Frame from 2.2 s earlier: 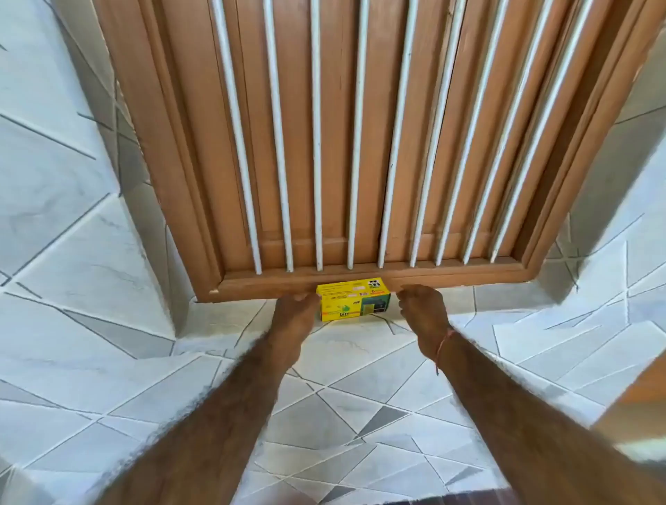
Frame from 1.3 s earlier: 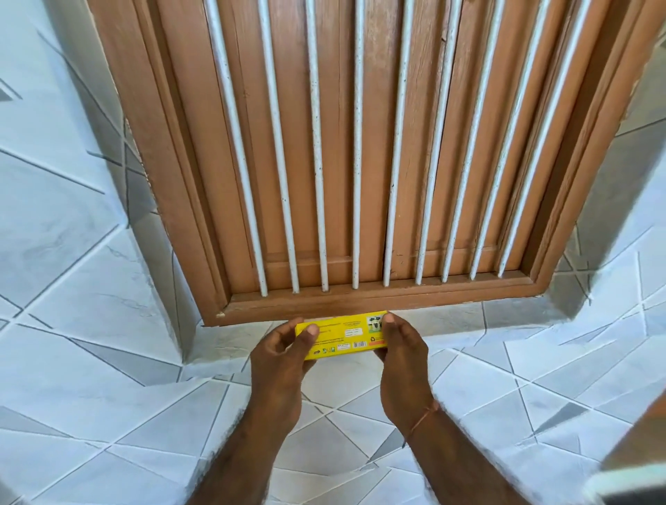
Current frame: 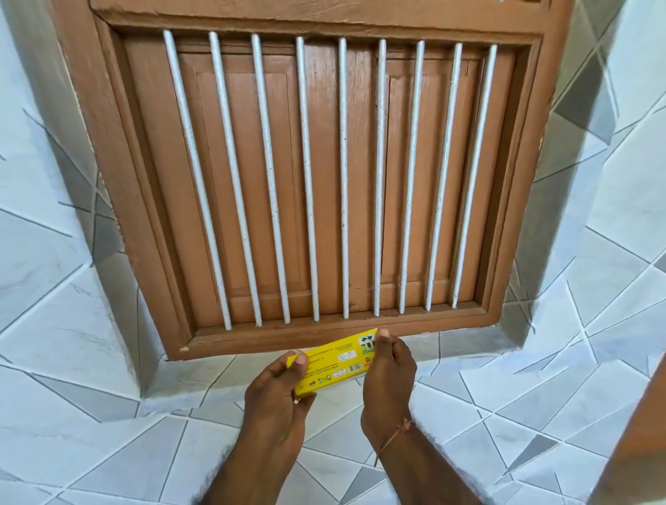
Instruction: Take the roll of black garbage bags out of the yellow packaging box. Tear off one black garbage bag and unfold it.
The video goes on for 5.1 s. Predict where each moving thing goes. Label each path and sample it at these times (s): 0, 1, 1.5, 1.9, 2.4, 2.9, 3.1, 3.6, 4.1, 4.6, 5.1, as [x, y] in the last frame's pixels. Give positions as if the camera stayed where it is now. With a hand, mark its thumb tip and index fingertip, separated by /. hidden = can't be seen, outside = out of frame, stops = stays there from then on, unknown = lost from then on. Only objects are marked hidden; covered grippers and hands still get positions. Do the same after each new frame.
yellow packaging box: [333, 362] [303, 347] [276, 304] [261, 354] [235, 366] stops
roll of black garbage bags: hidden hidden [369, 369] [382, 364] [352, 380] [330, 371] [338, 381] [344, 392] [343, 398] [333, 395] [342, 408]
left hand: [307, 357]/[305, 351] [292, 320]/[277, 307] [267, 271]/[258, 263] [243, 341]/[234, 351] [344, 375]/[336, 344] [317, 366]/[336, 369] [335, 371]/[338, 370] [327, 378]/[333, 388] [330, 398]/[325, 373] [330, 401]/[328, 394] [318, 386]/[319, 388]
right hand: [384, 331]/[367, 336] [376, 342]/[351, 354] [381, 360]/[373, 363] [396, 351]/[395, 356] [358, 354]/[368, 355] [336, 354]/[315, 361] [341, 359]/[319, 361] [337, 369]/[327, 372] [324, 373]/[322, 383] [333, 389]/[319, 383] [329, 384]/[317, 383]

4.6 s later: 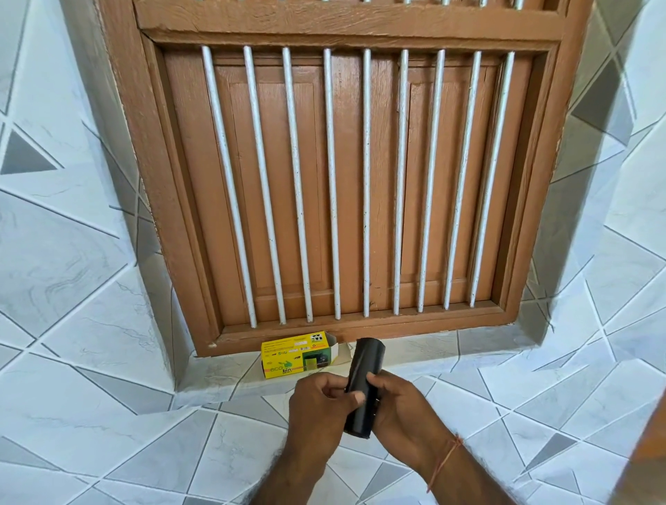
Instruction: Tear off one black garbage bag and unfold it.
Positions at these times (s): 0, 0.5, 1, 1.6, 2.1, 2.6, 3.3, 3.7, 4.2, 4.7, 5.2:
roll of black garbage bags: [363, 387] [372, 399] [399, 396] [425, 396] [403, 399] [419, 400] [412, 387] [395, 387] [400, 381] [410, 383] [397, 391]
single black garbage bag: hidden hidden [351, 380] [330, 380] [335, 421] [306, 401] [321, 391] [316, 393] [326, 413] [307, 398] [316, 409]
left hand: [361, 392]/[358, 385] [348, 379]/[349, 380] [320, 372]/[321, 370] [256, 373]/[259, 372] [365, 353]/[351, 382] [301, 351]/[287, 369] [338, 339]/[331, 351] [306, 355]/[293, 364] [367, 346]/[367, 361] [342, 331]/[335, 349] [348, 341]/[344, 359]
right hand: [363, 381]/[347, 376] [359, 376]/[346, 376] [385, 373]/[363, 365] [414, 370]/[389, 355] [379, 366]/[355, 366] [396, 381]/[368, 373] [390, 369]/[368, 367] [387, 367]/[356, 356] [378, 360]/[357, 349] [383, 359]/[369, 352] [380, 362]/[366, 355]

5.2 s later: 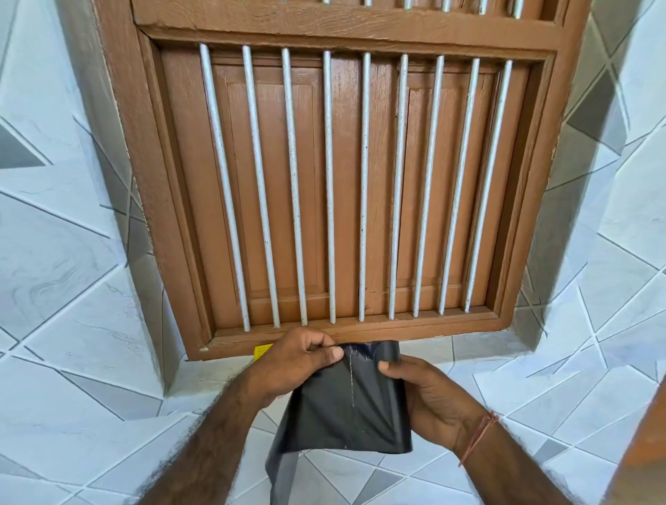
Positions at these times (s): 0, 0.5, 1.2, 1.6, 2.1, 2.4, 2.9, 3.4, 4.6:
yellow packaging box: [262, 352] [262, 352] [262, 352] [262, 352] [300, 351] [358, 369] [324, 369] [347, 366] [387, 358]
roll of black garbage bags: [393, 398] [385, 403] [453, 354] [425, 380] [430, 388] [418, 340] [373, 339] [367, 364] [365, 357]
single black garbage bag: [310, 416] [326, 421] [285, 435] [275, 462] [277, 447] [308, 462] [314, 460] [319, 460] [331, 447]
left hand: [344, 346]/[339, 365] [359, 353]/[358, 367] [281, 362]/[281, 381] [314, 376]/[324, 341] [309, 374]/[323, 351] [345, 412]/[357, 351] [349, 401]/[327, 332] [364, 388]/[344, 319] [381, 380]/[371, 332]
right hand: [377, 369]/[362, 361] [372, 341]/[351, 360] [452, 300]/[447, 318] [419, 345]/[418, 346] [424, 332]/[424, 349] [431, 290]/[426, 299] [387, 304]/[404, 300] [361, 340]/[375, 345] [374, 343]/[375, 342]

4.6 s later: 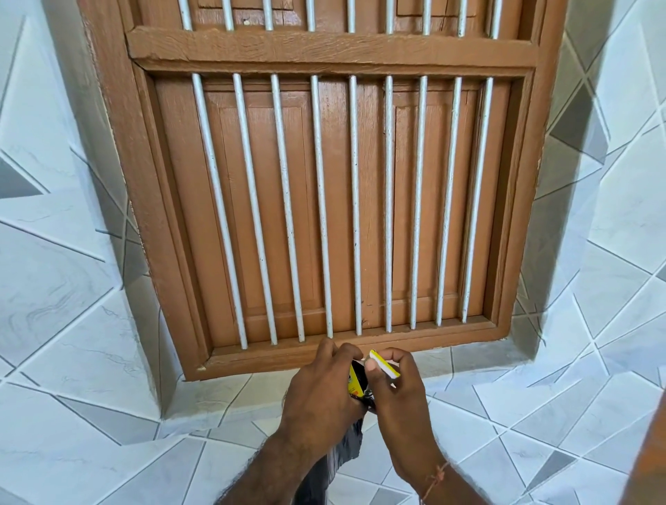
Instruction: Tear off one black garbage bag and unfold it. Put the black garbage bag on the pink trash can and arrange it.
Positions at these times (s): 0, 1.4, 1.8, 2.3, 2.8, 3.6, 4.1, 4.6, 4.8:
yellow packaging box: [357, 381] [374, 380] [364, 377] [355, 378] [344, 376] [348, 365] stops
single black garbage bag: [328, 466] [339, 471] [328, 470] [311, 465] [314, 454] [314, 442] [307, 443] [340, 413] [309, 453]
left hand: [377, 395]/[365, 347] [347, 386]/[356, 384] [335, 380]/[346, 376] [323, 367]/[336, 375] [311, 382]/[324, 368] [324, 377]/[334, 359] [295, 347]/[300, 333] [295, 331]/[312, 293] [228, 307]/[223, 280]
right hand: [368, 358]/[370, 357] [421, 354]/[403, 360] [410, 358]/[397, 367] [387, 361]/[384, 368] [358, 383]/[369, 373] [364, 364]/[373, 356] [322, 427]/[331, 401] [327, 484]/[331, 504] outside

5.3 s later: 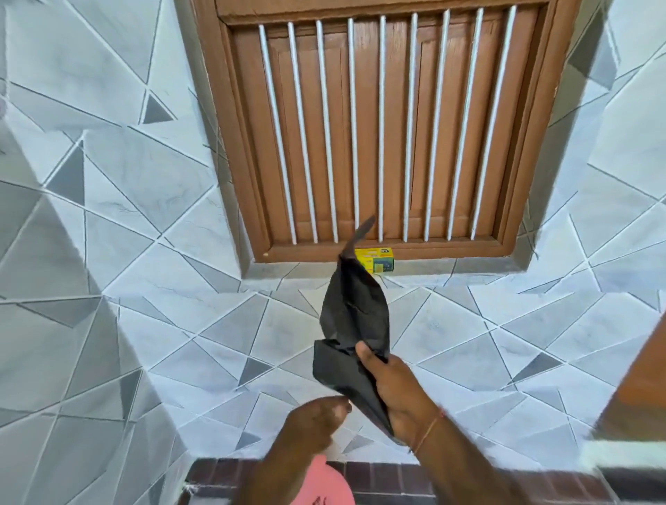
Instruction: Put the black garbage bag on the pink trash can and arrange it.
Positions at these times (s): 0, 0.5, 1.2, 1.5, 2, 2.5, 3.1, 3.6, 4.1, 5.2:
single black garbage bag: [352, 333] [315, 452] outside outside outside outside outside outside outside outside
left hand: [350, 400]/[349, 405] outside outside outside outside outside outside outside outside outside
right hand: [356, 345]/[343, 353] [320, 427]/[305, 433] outside outside outside outside outside outside outside outside

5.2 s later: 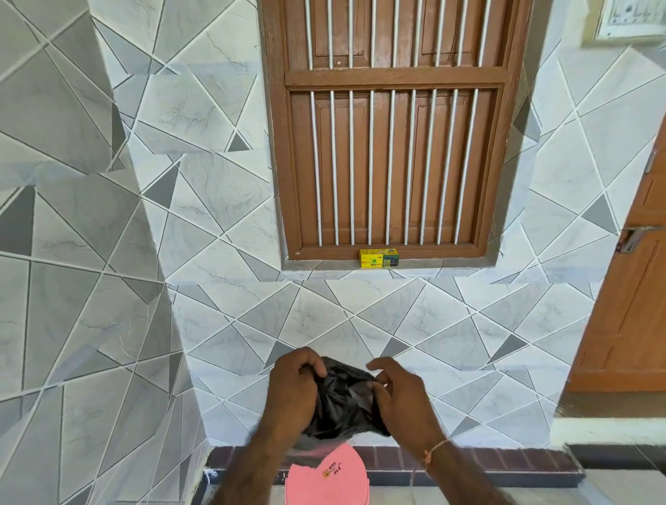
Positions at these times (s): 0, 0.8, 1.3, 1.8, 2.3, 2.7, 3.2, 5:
single black garbage bag: [341, 404] [388, 434] [358, 412] [337, 406] [338, 404] [354, 401] [360, 391] [339, 472]
left hand: [301, 377]/[322, 377] [368, 390]/[370, 379] [308, 372]/[316, 366] [279, 373]/[294, 361] [265, 364]/[272, 370] [274, 404]/[281, 409] [285, 384]/[292, 368] [266, 428]/[264, 425]
right hand: [377, 383]/[364, 370] [391, 351]/[373, 345] [383, 393]/[390, 380] [388, 379]/[375, 381] [382, 394]/[376, 383] [436, 380]/[426, 353] [435, 373]/[434, 361] [440, 407]/[439, 402]

